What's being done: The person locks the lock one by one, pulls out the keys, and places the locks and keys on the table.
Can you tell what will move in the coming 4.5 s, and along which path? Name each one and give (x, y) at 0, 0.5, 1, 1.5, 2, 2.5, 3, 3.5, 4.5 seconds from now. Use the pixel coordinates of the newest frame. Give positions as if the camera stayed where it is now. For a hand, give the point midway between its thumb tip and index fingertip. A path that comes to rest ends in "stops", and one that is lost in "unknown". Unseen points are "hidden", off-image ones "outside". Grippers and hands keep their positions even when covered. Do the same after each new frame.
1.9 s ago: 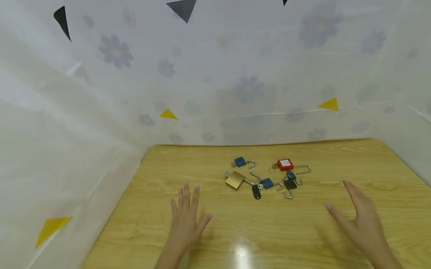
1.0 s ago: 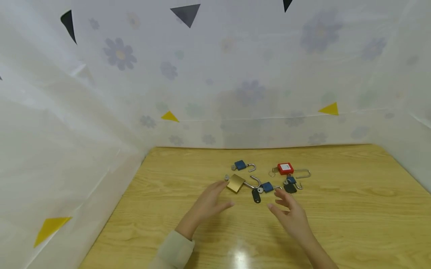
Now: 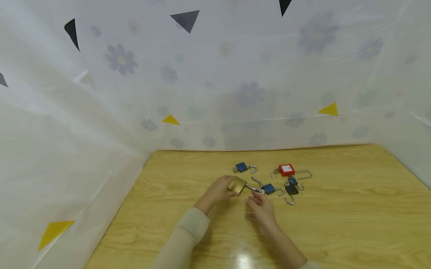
large brass padlock: (237, 185) (241, 187) (241, 187) (239, 190) (238, 192) (238, 192) (238, 194) (246, 198) (262, 222)
silver key on small ring: hidden hidden hidden hidden hidden hidden (229, 203) (244, 213) (264, 242)
left hand: (240, 185) (242, 182) (243, 185) (242, 185) (241, 189) (238, 188) (237, 188) (246, 194) (265, 216)
right hand: (252, 197) (246, 196) (242, 198) (243, 197) (248, 196) (244, 194) (246, 193) (254, 193) (272, 214)

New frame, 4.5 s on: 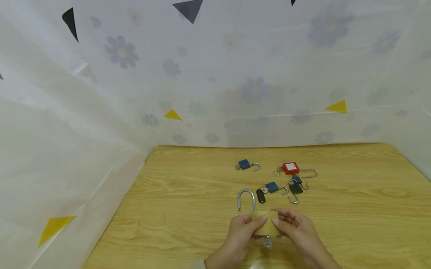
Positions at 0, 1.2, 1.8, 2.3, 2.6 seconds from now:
large brass padlock: (265, 223) (270, 235) (270, 236) (268, 235) (266, 234)
silver key on small ring: (267, 244) (270, 257) (269, 257) (266, 256) (265, 255)
left hand: (268, 217) (274, 228) (274, 230) (271, 230) (270, 229)
right hand: (276, 214) (256, 199) (266, 201) (268, 199) (267, 196)

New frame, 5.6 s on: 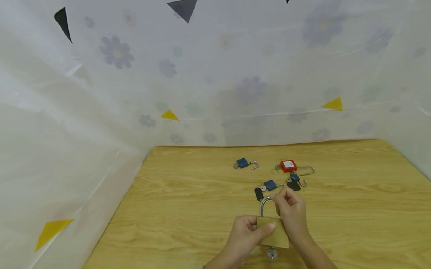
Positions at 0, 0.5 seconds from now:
right hand: (279, 200) (274, 191)

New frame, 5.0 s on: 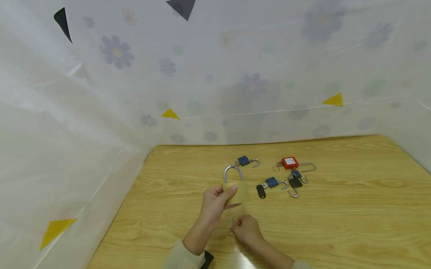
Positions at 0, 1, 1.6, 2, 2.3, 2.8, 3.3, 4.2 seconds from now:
large brass padlock: (236, 192) (232, 200) (230, 199) (230, 200) stops
left hand: (238, 186) (235, 193) (231, 199) (228, 203) (228, 205) (228, 204) (228, 205) (236, 185)
right hand: (236, 230) (243, 195) (237, 195) (236, 198) (234, 202) (234, 203) (235, 203) (278, 187)

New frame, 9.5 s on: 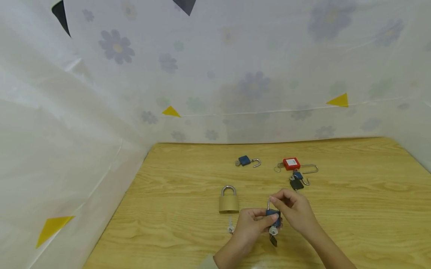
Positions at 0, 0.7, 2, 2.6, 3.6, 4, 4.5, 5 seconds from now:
blue padlock: (273, 217) (273, 218) (272, 214) (266, 202) (267, 202) (267, 202) (268, 198) (247, 186)
key with black tag: (273, 236) (272, 237) (273, 233) (263, 222) (266, 224) stops
left hand: (280, 214) (280, 215) (280, 212) (273, 198) (274, 198) (273, 196) (274, 192) (253, 182)
right hand: (273, 200) (272, 203) (271, 198) (272, 215) (272, 219) (272, 218) (274, 216) (271, 219)

